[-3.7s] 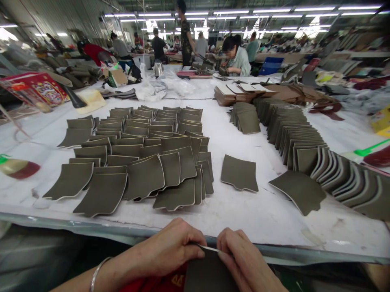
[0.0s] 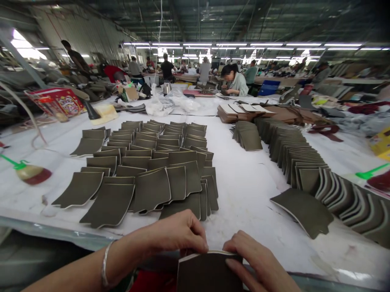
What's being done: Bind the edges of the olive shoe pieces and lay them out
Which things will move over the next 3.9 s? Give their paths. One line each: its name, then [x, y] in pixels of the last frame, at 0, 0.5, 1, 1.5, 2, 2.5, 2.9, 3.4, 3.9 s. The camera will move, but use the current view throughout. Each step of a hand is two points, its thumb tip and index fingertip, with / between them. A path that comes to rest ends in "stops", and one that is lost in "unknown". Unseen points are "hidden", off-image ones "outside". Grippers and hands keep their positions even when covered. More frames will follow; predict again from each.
olive shoe piece: [209, 274] [198, 282] [195, 287] outside outside [197, 290] outside outside outside
left hand: [204, 253]/[203, 259] [200, 258]/[198, 263] [197, 263]/[197, 268] [198, 272]/[195, 276] [208, 258]/[195, 263] [193, 271]/[189, 283] [193, 272]/[186, 286] [209, 277]/outside [204, 276]/outside
right hand: [229, 259]/[223, 260] [215, 261]/[210, 261] [210, 265]/[210, 267] [205, 271]/[212, 277] [219, 277]/[226, 291] [215, 267]/[210, 275] [216, 268]/[214, 283] [219, 276]/[215, 279] [226, 279]/outside

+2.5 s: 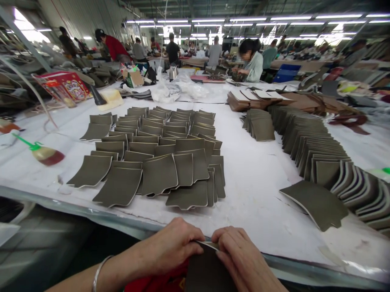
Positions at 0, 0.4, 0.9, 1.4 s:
olive shoe piece: [206, 269] [207, 274] [212, 282] [212, 283]
left hand: [200, 251]/[196, 261] [200, 252]/[193, 264] [215, 257]/[204, 270] [210, 256]/[208, 272]
right hand: [222, 249]/[216, 256] [222, 250]/[220, 263] [224, 257]/[220, 260] [231, 260]/[234, 276]

